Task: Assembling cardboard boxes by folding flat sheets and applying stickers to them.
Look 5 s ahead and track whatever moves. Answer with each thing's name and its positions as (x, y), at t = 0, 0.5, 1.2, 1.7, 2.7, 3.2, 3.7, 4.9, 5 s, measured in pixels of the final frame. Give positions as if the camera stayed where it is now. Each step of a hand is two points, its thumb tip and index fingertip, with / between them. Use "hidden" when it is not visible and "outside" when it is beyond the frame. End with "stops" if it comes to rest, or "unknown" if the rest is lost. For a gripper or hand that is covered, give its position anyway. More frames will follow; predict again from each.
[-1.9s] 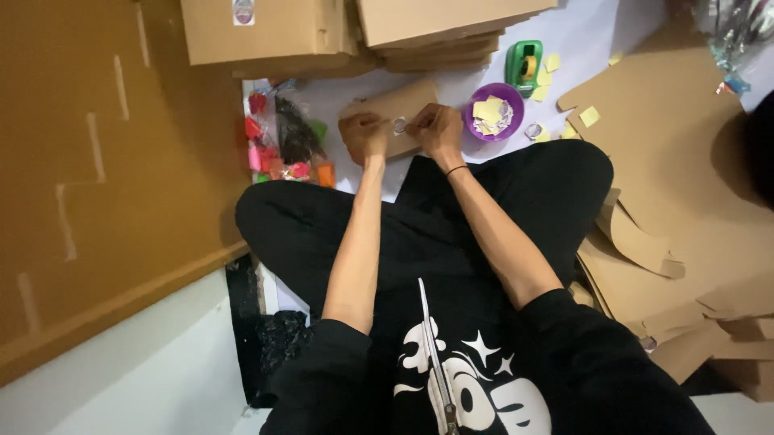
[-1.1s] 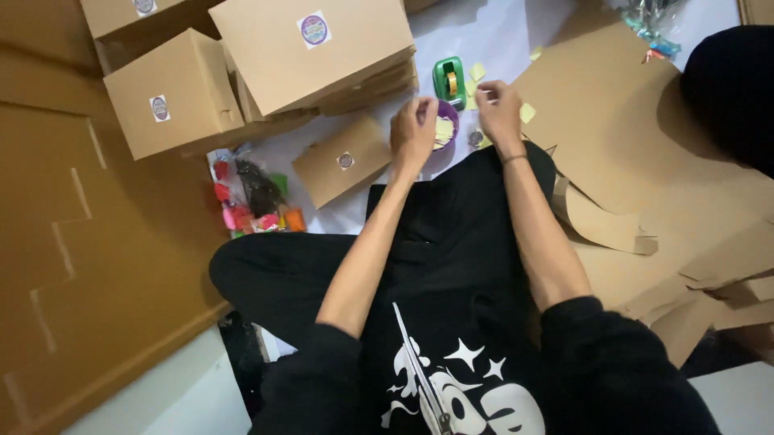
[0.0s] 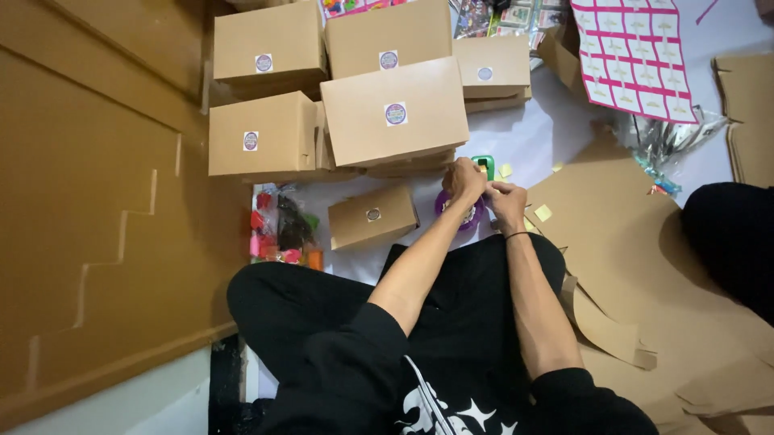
left hand: (479, 174)/(480, 171) (482, 174)/(481, 171) (478, 171)/(483, 169) (484, 175)/(485, 174) (478, 179)/(479, 180) (474, 169)/(477, 172) (478, 185)/(474, 170) (389, 243)/(391, 243) (392, 242)/(393, 241)
right hand: (488, 183)/(494, 182) (486, 186)/(487, 188) (483, 191)/(487, 192) (488, 192)/(489, 195) (490, 194)/(491, 205) (490, 197)/(490, 204) (514, 193)/(510, 192) (401, 228)/(423, 221) (400, 229)/(425, 220)

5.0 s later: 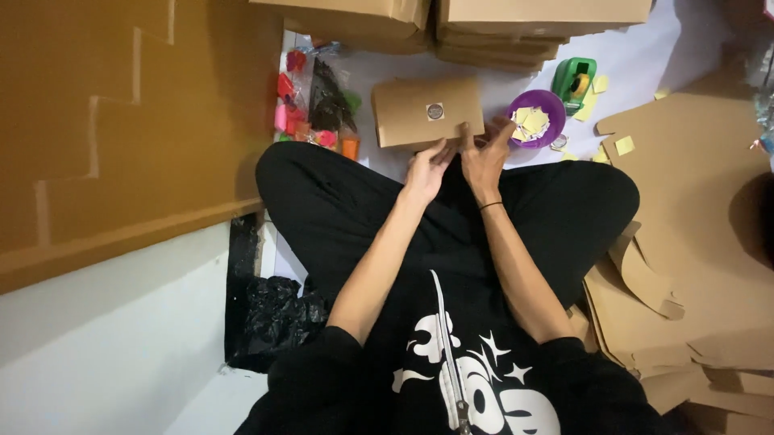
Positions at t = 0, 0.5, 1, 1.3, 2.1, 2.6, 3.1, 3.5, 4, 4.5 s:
brown cardboard box with round sticker: (427, 112) (432, 106) (434, 104) (433, 104) (451, 99) (450, 97) (449, 99) (443, 89) (456, 88) (460, 97)
left hand: (447, 137)/(442, 138) (392, 132)/(368, 141) (384, 128)/(387, 131) (387, 128)/(380, 128) (401, 121)/(393, 111) (403, 110)/(397, 104) (401, 119)/(393, 109) (399, 122)/(394, 106) (404, 116)/(397, 112) (413, 111)/(403, 103)
right hand: (467, 122)/(497, 117) (460, 125)/(484, 113) (460, 125)/(488, 113) (464, 124)/(493, 114) (470, 127)/(497, 119) (455, 133)/(491, 122) (450, 149)/(490, 105) (422, 116)/(423, 71) (391, 118)/(409, 90) (470, 141)/(517, 117)

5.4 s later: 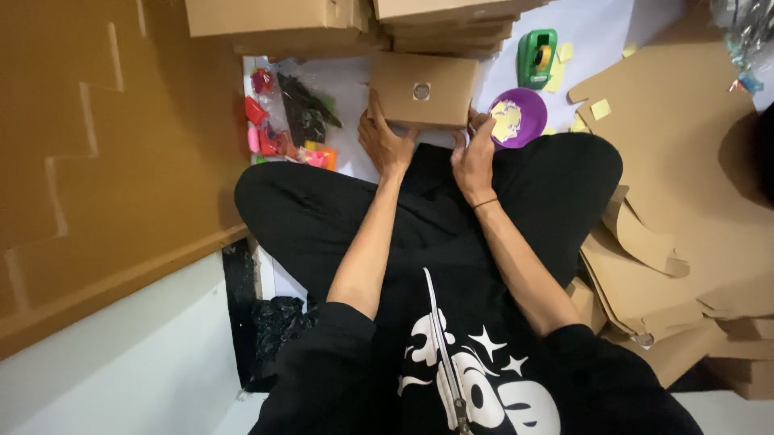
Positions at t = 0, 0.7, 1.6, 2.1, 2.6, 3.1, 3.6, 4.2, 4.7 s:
brown cardboard box with round sticker: (421, 91) (413, 91) (406, 87) (404, 88) (398, 116) (379, 64) (379, 26) (389, 30) (408, 34)
left hand: (423, 125)/(373, 91) (432, 131)/(386, 105) (402, 124)/(394, 78) (405, 126)/(377, 85) (369, 156)/(338, 132) (390, 155)/(322, 124) (376, 98)/(305, 85) (387, 104)/(317, 90) (399, 115)/(330, 90)
right hand: (454, 127)/(473, 117) (450, 119)/(488, 117) (441, 121)/(466, 102) (437, 117)/(460, 118) (456, 138)/(503, 137) (514, 122)/(591, 114) (445, 136)/(447, 135) (440, 108)/(435, 115) (441, 102)/(444, 111)

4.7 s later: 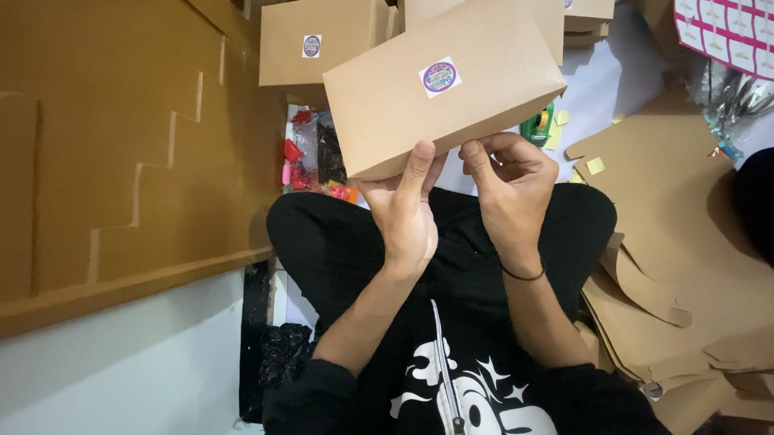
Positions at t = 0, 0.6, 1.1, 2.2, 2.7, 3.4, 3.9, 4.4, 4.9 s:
brown cardboard box with round sticker: (443, 87) (446, 92) (431, 101) (443, 103) (437, 105) (424, 104) (422, 103) (414, 101) (406, 95)
left hand: (434, 144)/(376, 127) (436, 152)/(381, 132) (423, 155)/(374, 141) (429, 162)/(388, 141) (419, 160)/(380, 143) (439, 168)/(375, 153) (440, 166)/(373, 151) (442, 155)/(373, 146) (418, 148)/(365, 144)
right hand: (466, 137)/(467, 146) (454, 141)/(495, 117) (447, 169)/(475, 154) (459, 159)/(508, 113) (485, 160)/(506, 162) (455, 163)/(457, 160) (462, 154)/(457, 150) (466, 152)/(454, 161) (466, 156)/(480, 143)

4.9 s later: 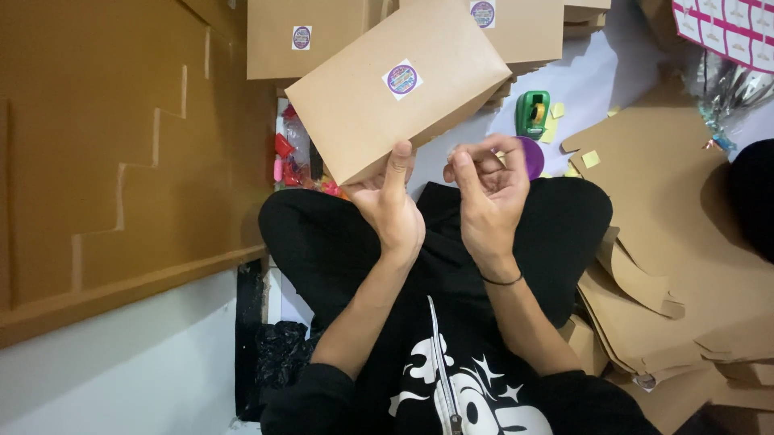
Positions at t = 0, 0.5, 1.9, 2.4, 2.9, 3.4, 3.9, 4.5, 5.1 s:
brown cardboard box with round sticker: (398, 88) (414, 93) (440, 103) (382, 174) (386, 176) (365, 207) (399, 181) (434, 153) (436, 155)
brown cardboard box with round sticker: hidden hidden hidden hidden (411, 125) (408, 138) (542, 162) outside (475, 1)
left hand: (411, 144)/(356, 140) (422, 145)/(366, 142) (441, 170)/(391, 146) (384, 226)/(344, 196) (382, 228)/(346, 196) (359, 247)/(318, 205) (386, 211)/(358, 176) (426, 182)/(397, 155) (426, 181)/(385, 156)
right hand: (460, 153)/(475, 140) (453, 146)/(457, 139) (468, 154)/(495, 126) (552, 182)/(544, 159) (459, 136)/(512, 109) (440, 157)/(441, 127) (615, 101)/(639, 53) outside (649, 96)/(643, 69)

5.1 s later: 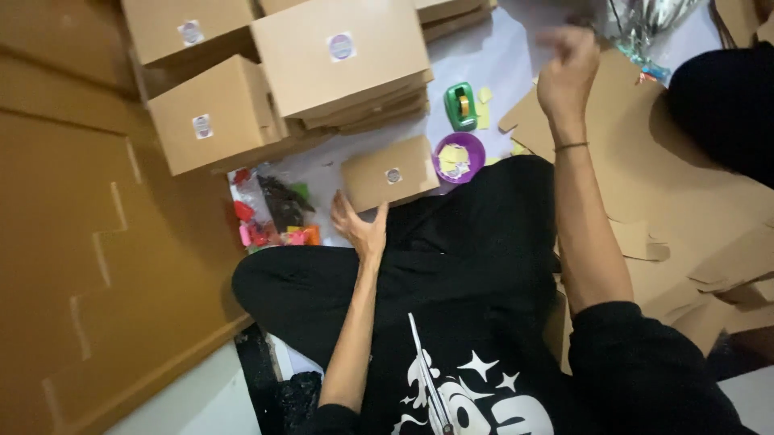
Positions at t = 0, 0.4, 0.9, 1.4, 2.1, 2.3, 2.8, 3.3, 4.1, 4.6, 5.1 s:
brown cardboard box with round sticker: (389, 174) (384, 173) (384, 173) (384, 173) (384, 173) (384, 173) (384, 173) (384, 173) (390, 179) (382, 181) (365, 189)
left hand: (386, 203)/(340, 191) (460, 130)/(458, 133) (466, 114)/(461, 115) (463, 110)/(463, 109) (462, 108)/(467, 110) (466, 115)/(462, 119) (468, 115)/(463, 122) (463, 118)/(460, 124) (367, 193)/(367, 185) (364, 188)/(353, 181) (331, 231)/(334, 205)
right hand: (560, 62)/(543, 40) (467, 118)/(470, 116) (468, 123)/(474, 123) (468, 125)/(468, 125) (473, 124)/(473, 127) (472, 130)/(474, 127) (469, 131)/(472, 131) (474, 134)/(474, 136) (421, 190)/(435, 181) (418, 187)/(433, 174) (440, 197)/(450, 160)

